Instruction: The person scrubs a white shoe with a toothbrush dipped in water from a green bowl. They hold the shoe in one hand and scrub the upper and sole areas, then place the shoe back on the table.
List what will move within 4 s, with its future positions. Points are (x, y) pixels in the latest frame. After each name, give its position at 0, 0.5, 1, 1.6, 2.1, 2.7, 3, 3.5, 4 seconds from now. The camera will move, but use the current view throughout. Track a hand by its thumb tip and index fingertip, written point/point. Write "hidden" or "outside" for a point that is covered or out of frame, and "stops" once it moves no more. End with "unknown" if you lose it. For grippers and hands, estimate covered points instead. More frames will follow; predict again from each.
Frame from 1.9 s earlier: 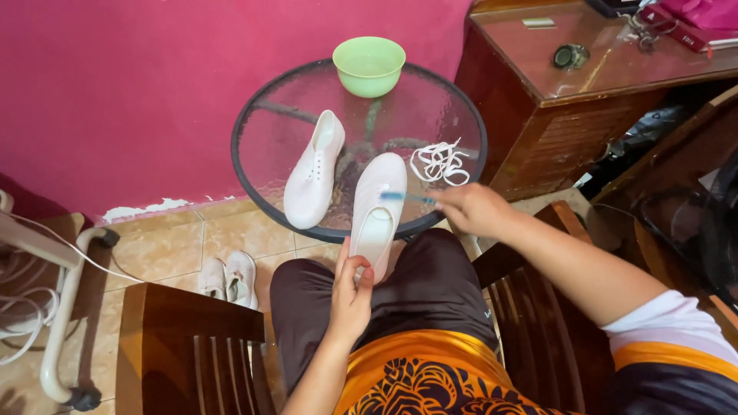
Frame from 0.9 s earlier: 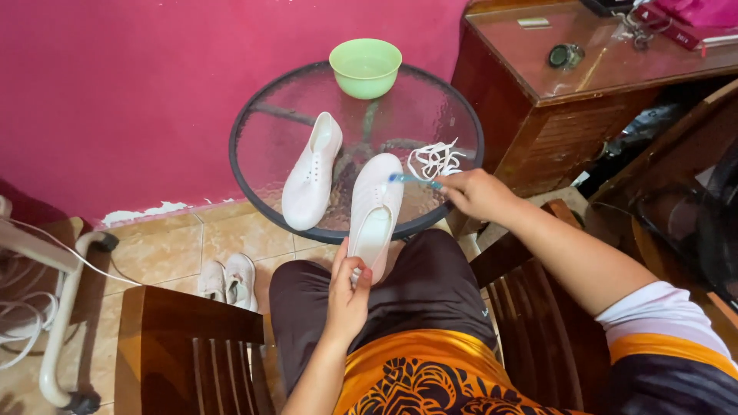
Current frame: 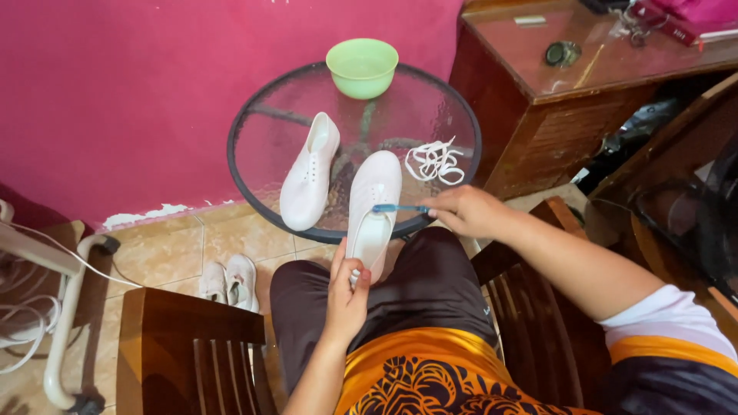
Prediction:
blue toothbrush: (408, 209) (422, 180) (405, 210) (421, 182) (406, 207) (402, 206) (409, 188) (412, 188) (415, 184)
left hand: (365, 270)/(365, 275) (363, 268)/(364, 273) (365, 268)/(364, 271) (366, 269)/(365, 270) (366, 269)/(365, 271) (367, 271)/(367, 262) (368, 269)/(364, 247) (368, 269)/(366, 256) (365, 270)/(367, 258)
right hand: (429, 215)/(415, 206) (438, 193)/(430, 182) (427, 215)/(414, 203) (441, 192)/(431, 183) (425, 213)/(414, 204) (426, 213)/(412, 202) (432, 199)/(419, 187) stops

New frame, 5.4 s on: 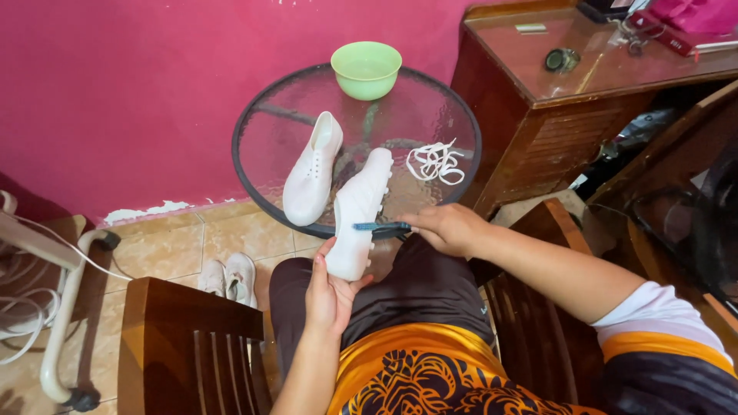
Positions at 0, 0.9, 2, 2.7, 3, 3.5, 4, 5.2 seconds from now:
white studded shoe: (359, 212) (356, 209) (361, 201) (353, 197) (360, 173) (315, 180) (353, 214) (330, 143)
blue toothbrush: (389, 226) (380, 237) (399, 199) (391, 217) (416, 153) (417, 38) (386, 72) (387, 49)
left hand: (317, 256)/(334, 240) (317, 253)/(329, 243) (330, 245)/(335, 243) (353, 239)/(348, 238) (383, 242)/(330, 198) (373, 251)/(361, 207) (392, 265)/(386, 236) (356, 171)/(356, 159)
right hand: (413, 228)/(400, 218) (407, 238)/(390, 227) (421, 209)/(411, 200) (415, 222)/(399, 212) (439, 178)/(427, 164) (442, 51)/(441, 56) (402, 58)/(403, 65) (400, 69)/(397, 72)

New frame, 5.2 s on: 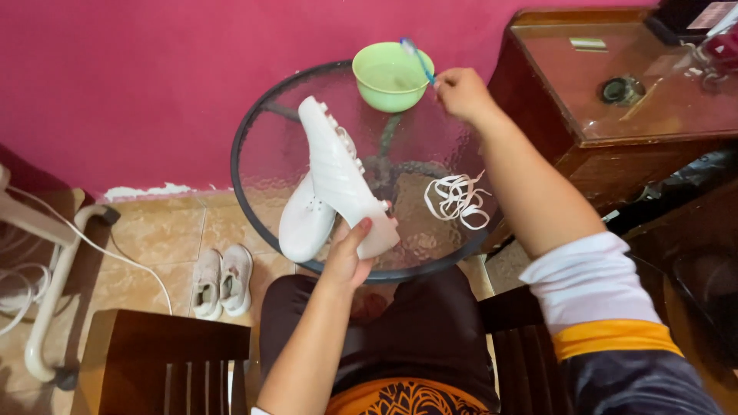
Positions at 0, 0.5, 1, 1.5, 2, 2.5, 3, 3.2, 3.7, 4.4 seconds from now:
white studded shoe: (343, 179) (337, 180) (338, 182) (329, 184) (328, 185) (334, 180) (337, 180) stops
blue toothbrush: (422, 65) (421, 215) (413, 235) (411, 232) (416, 223) (423, 196) (420, 214) (413, 232) (424, 214) (426, 193)
left hand: (369, 217)/(371, 199) (361, 210)/(367, 196) (362, 214)/(367, 195) (352, 213)/(360, 194) (348, 210)/(361, 195) (355, 209)/(364, 194) (358, 209)/(361, 193) (360, 211)/(364, 193) stops
right hand: (436, 90)/(431, 92) (444, 237)/(434, 226) (440, 247)/(433, 234) (443, 246)/(435, 237) (449, 232)/(434, 219) (450, 215)/(447, 209) (451, 225)/(441, 212) (449, 235)/(434, 221) (458, 216)/(445, 202) (457, 213)/(457, 209)

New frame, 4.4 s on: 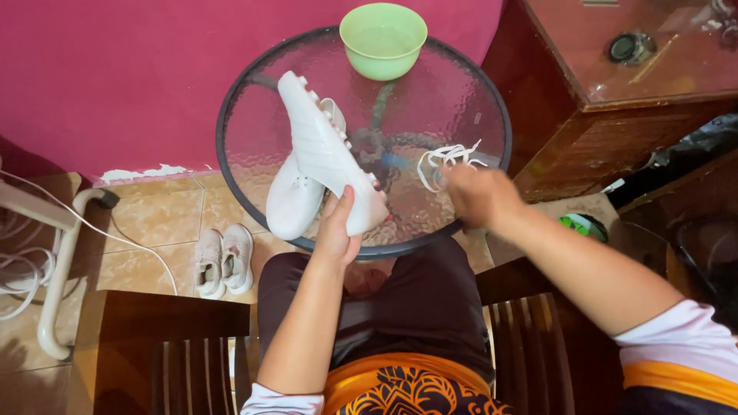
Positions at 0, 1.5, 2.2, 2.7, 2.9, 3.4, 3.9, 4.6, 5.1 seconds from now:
blue toothbrush: (415, 165) (413, 169) (409, 182) (414, 180) (395, 221) (424, 164) (409, 208) (434, 154) (411, 191)
left hand: (348, 186)/(357, 171) (338, 186)/(358, 172) (340, 186)/(355, 171) (347, 185)/(365, 174) (344, 185)/(361, 173) (353, 186)/(367, 177) (352, 181)/(369, 174) (358, 196)/(361, 180) (360, 196)/(361, 174)
right hand: (448, 185)/(448, 180) (447, 182)/(443, 175) (439, 195)/(438, 191) (439, 203)/(432, 196) (427, 219)/(417, 209) (459, 186)/(446, 173) (441, 199)/(432, 187) (463, 168)/(453, 154) (447, 196)/(437, 189)

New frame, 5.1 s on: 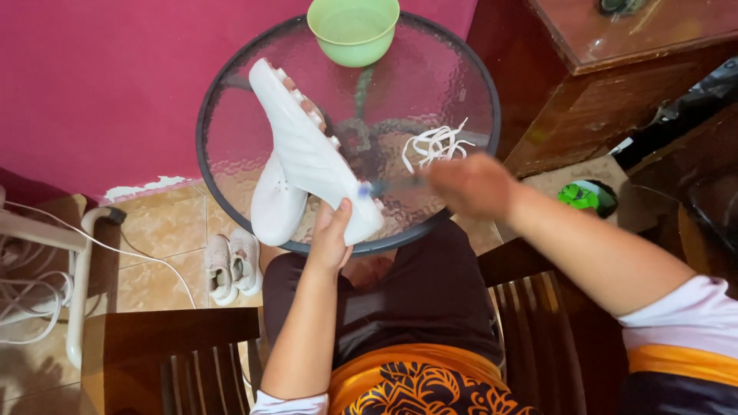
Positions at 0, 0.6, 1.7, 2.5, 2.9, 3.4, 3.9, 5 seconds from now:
white studded shoe: (311, 153) (344, 155) (358, 159) (336, 157) (320, 156) (309, 156) (302, 158) (330, 156)
blue toothbrush: (398, 183) (399, 170) (398, 176) (404, 155) (386, 201) (396, 171) (406, 160) (407, 186)
left hand: (343, 196)/(343, 173) (368, 210)/(374, 186) (376, 217)/(382, 194) (362, 207)/(364, 182) (348, 204)/(346, 180) (342, 196)/(339, 173) (331, 193)/(333, 173) (322, 167)/(360, 157)
right hand: (435, 185)/(425, 178) (439, 175)/(428, 172) (437, 171)/(431, 168) (441, 160)/(429, 148) (419, 195)/(409, 187) (428, 178)/(426, 174) (437, 161)/(426, 150) (443, 190)/(433, 180)

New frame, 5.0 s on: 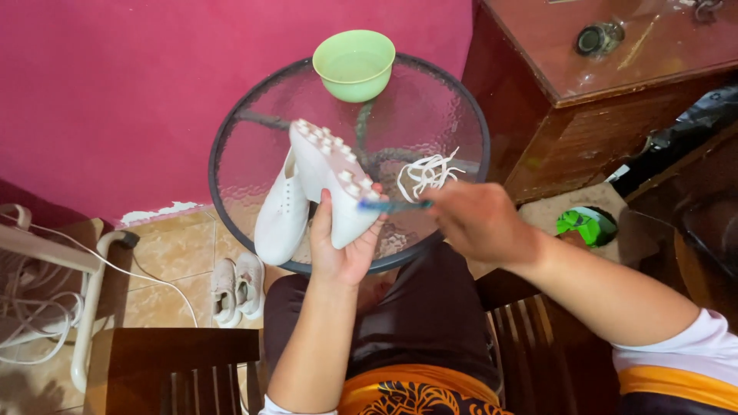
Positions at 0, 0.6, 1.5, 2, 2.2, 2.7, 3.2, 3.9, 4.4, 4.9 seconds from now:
white studded shoe: (331, 179) (319, 187) (319, 192) (317, 194) (312, 194) (322, 193) (328, 187) (344, 198) stops
blue toothbrush: (400, 206) (385, 232) (408, 175) (381, 244) (391, 231) (404, 173) (383, 228) (392, 230) (404, 213) (408, 203)
left hand: (323, 189)/(359, 180) (325, 200)/(354, 187) (333, 218)/(357, 199) (321, 213)/(349, 194) (316, 210)/(342, 194) (331, 214)/(357, 202) (332, 207)/(357, 198) (346, 215)/(371, 214) (342, 212)/(375, 214) (338, 208)/(366, 210)
right hand: (433, 210)/(424, 201) (417, 226)/(415, 215) (435, 196)/(428, 186) (416, 233)/(408, 224) (417, 232)/(405, 215) (429, 185)/(426, 175) (410, 225)/(405, 214) (416, 235)/(406, 225) (426, 225)/(422, 209) (437, 206)/(428, 193)

